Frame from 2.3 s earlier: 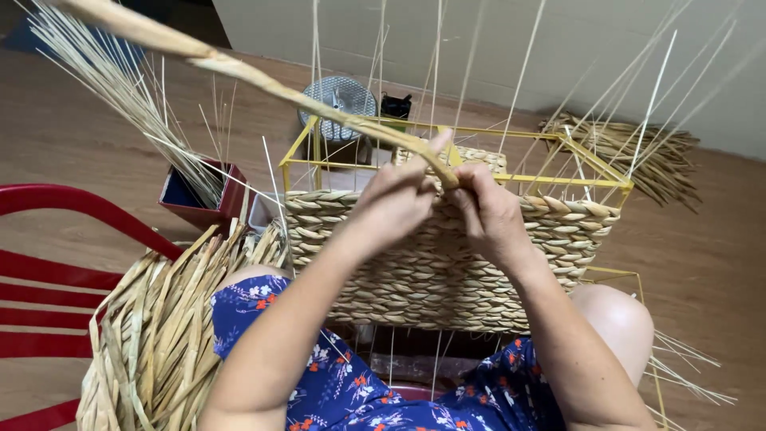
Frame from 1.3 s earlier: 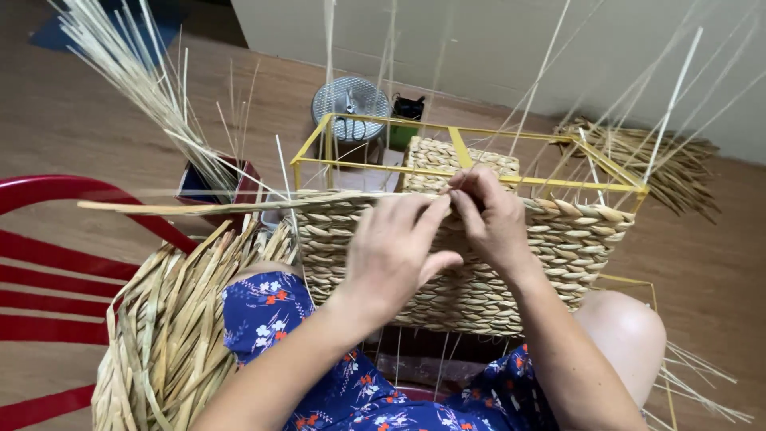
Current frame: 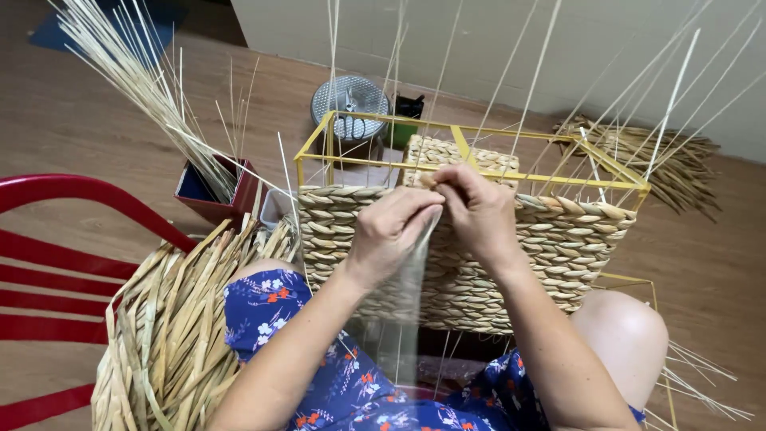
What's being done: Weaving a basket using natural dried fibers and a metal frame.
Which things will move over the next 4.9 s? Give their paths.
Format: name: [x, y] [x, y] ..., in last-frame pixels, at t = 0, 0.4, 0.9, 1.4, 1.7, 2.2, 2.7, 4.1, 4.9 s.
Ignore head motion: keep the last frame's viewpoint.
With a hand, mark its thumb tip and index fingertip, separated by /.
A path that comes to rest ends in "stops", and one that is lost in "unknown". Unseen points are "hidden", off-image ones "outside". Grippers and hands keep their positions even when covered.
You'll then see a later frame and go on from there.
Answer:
dried fiber strand, greenish tan: [409, 293] [325, 289] [354, 278] [354, 278] [354, 278] [354, 278] [354, 278] [420, 235] [251, 300]
dried fiber strand, golden with orange end: hidden hidden hidden hidden [183, 301] [156, 317] [292, 264] [282, 212] [282, 221]
left hand: [435, 205]/[436, 191] [410, 190]/[397, 188] [216, 222]/[220, 209] [211, 267]/[208, 267] [213, 273]/[204, 273] [200, 246]/[194, 233] [371, 281]/[387, 257] [436, 198]/[433, 186] [404, 208]/[417, 187]
right hand: [441, 185]/[440, 175] [442, 181]/[443, 174] [597, 238]/[591, 231] [660, 265]/[660, 262] [650, 251]/[647, 247] [635, 261]/[632, 257] [467, 300]/[468, 282] [455, 225]/[460, 218] [459, 182]/[457, 178]

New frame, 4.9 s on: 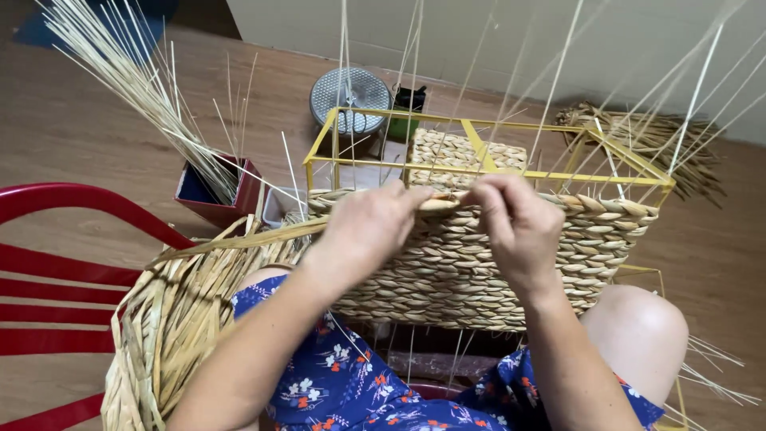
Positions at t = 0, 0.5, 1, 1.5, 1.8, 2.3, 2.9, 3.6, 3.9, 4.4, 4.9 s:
dried fiber strand, greenish tan: [257, 311] [311, 98] [291, 145] [403, 333] [407, 307] stops
dried fiber strand, golden with orange end: [287, 232] [286, 255] [283, 259] [261, 314] [270, 312] [360, 311] [470, 339] [474, 334] [474, 330] [469, 322] [454, 357]
left hand: [413, 215]/[426, 194] [416, 193]/[415, 191] [418, 208]/[399, 188] [378, 220]/[388, 219] [392, 247]/[400, 245] [423, 279]/[433, 281] [476, 342]/[482, 327] [482, 344]/[485, 320] [479, 339]/[485, 309] [466, 324]/[474, 304] [470, 320]/[478, 297]
right hand: [470, 189]/[468, 185] [439, 187]/[442, 179] [449, 193]/[447, 180] [454, 272]/[444, 254] [445, 243]/[444, 219] [565, 265]/[552, 252] [692, 401]/[688, 394] [599, 329]/[598, 323] [583, 317]/[580, 310] [584, 313]/[575, 305] [610, 374]/[603, 360]

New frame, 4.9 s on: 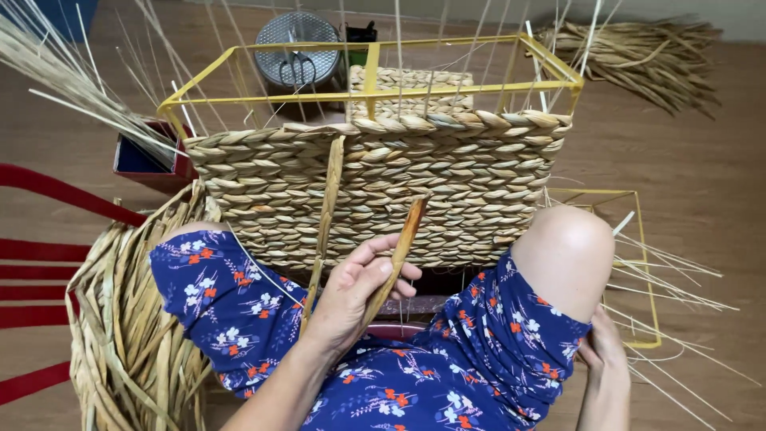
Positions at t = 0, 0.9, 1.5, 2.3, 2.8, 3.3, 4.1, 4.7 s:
dried fiber strand, golden with orange end: [377, 299] [427, 298] [451, 298] [437, 282] [400, 260] [394, 260] [176, 181] [163, 193]
large metal scissors: hidden [521, 338] [529, 332] [716, 250] [596, 249] [590, 237] hidden hidden
left hand: [388, 260]/[403, 238] [420, 295]/[437, 280] [446, 308]/[459, 292] [438, 285]/[450, 279] [413, 265]/[418, 264] [408, 263]/[412, 257] [185, 167]/[172, 132] [309, 130]/[303, 117]
right hand: [575, 302]/[570, 290] [510, 375]/[499, 297] [520, 369]/[524, 312] [693, 247]/[694, 245] [590, 252]/[589, 256] [601, 251]/[591, 250] [654, 175]/[653, 155] [358, 132]/[361, 125]

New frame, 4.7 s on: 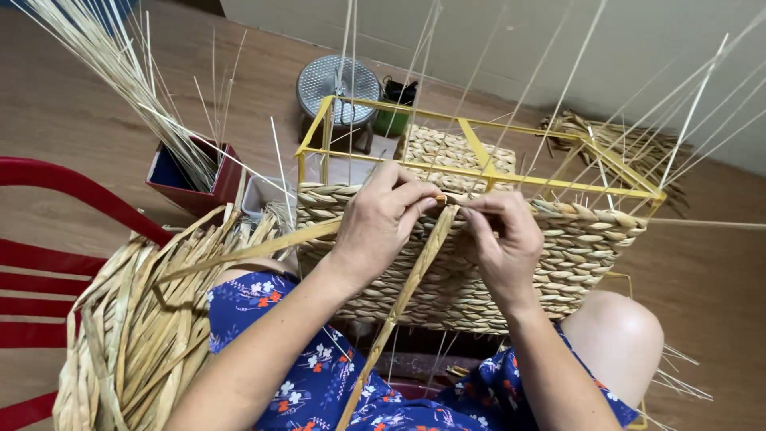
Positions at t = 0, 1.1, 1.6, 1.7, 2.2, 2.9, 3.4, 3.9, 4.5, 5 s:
dried fiber strand, greenish tan: [393, 317] [442, 208] [267, 109] [314, 78] [308, 97] [249, 187] [220, 198] [249, 160] [235, 251] [270, 249]
dried fiber strand, golden with orange end: [287, 241] [283, 235] [247, 266] [271, 255] [278, 281] [282, 283] [226, 226] [242, 235] [166, 224] [189, 223]
left hand: [433, 203]/[432, 191] [409, 221]/[426, 171] [403, 187]/[382, 182] [421, 216]/[413, 203] [428, 194]/[437, 194] [419, 206]/[423, 196] [381, 194]/[371, 174] [408, 177]/[409, 171] [375, 200]/[358, 148] [367, 227]/[372, 201]
right hand: [467, 209]/[475, 205] [482, 180]/[478, 180] [434, 182]/[439, 175] [437, 179]/[442, 172] [435, 175]/[432, 166] [439, 175]/[440, 168] [405, 197]/[409, 177] [429, 181]/[428, 165] [407, 186]/[396, 169] [409, 177]/[415, 160]

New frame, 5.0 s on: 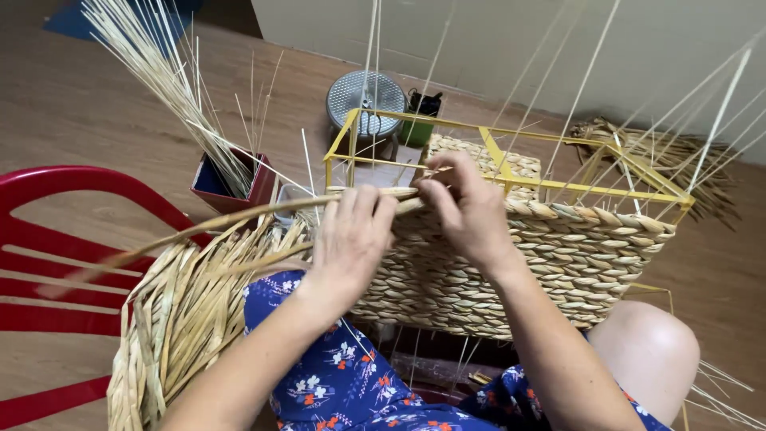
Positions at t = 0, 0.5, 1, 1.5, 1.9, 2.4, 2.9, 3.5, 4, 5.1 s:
dried fiber strand, greenish tan: [293, 250] [266, 138] [385, 86] [266, 191] [270, 196] [240, 176] [269, 185] [265, 234] [263, 259] [236, 123]
dried fiber strand, golden with orange end: [221, 223] [183, 183] [243, 233] [249, 256] [233, 239] [219, 93] [270, 166] [252, 186] [169, 208] [217, 230]
left hand: [384, 229]/[389, 204] [390, 212]/[374, 195] [397, 173]/[397, 170] [355, 194]/[348, 184] [360, 209]/[361, 190] [368, 196]/[357, 191] [373, 178]/[369, 172] [382, 175]/[387, 160] [352, 198]/[319, 148] [347, 192]/[337, 190]
right hand: [425, 181]/[431, 165] [403, 187]/[407, 178] [419, 180]/[418, 171] [403, 180]/[404, 176] [426, 179]/[422, 177] [382, 183]/[385, 174] [396, 175]/[394, 163] [396, 176]/[395, 162] [378, 183]/[377, 180] [364, 182]/[363, 173]

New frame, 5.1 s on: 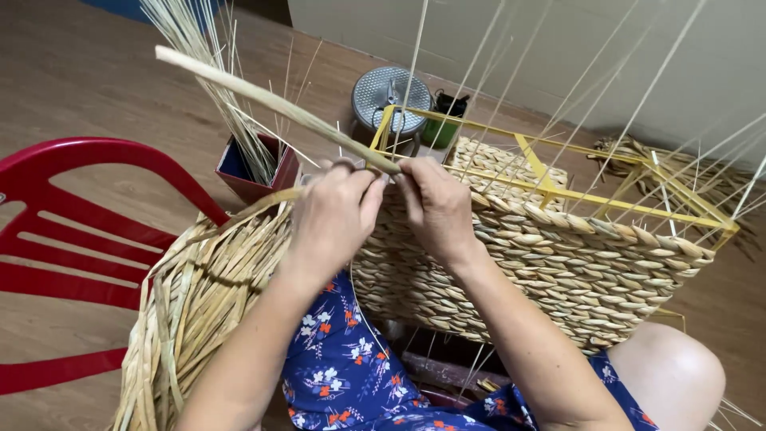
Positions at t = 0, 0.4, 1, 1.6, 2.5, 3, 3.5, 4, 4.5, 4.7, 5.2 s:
dried fiber strand, greenish tan: [278, 105] [312, 152] [289, 189] [276, 174] [339, 223] stops
dried fiber strand, golden with orange end: [251, 211] [326, 57] [259, 215] [258, 163] [327, 59] [480, 215] [369, 143] [272, 154] [200, 163] [262, 164] [262, 164]
left hand: [381, 184]/[372, 182] [386, 186]/[391, 182] [373, 207]/[371, 173] [350, 200]/[338, 197] [378, 159]/[395, 150] [349, 157]/[361, 145] [324, 151]/[330, 148] [262, 138]/[297, 145] [245, 176]/[228, 141] [241, 152]/[246, 142] [271, 107]/[275, 94]
right hand: [399, 176]/[400, 167] [407, 166]/[407, 157] [389, 173]/[397, 163] [375, 172]/[378, 163] [391, 189]/[389, 169] [474, 243]/[461, 226] [528, 276]/[515, 263] [528, 278]/[515, 270] [530, 280]/[517, 273] [530, 282]/[517, 275] [531, 284]/[519, 280]

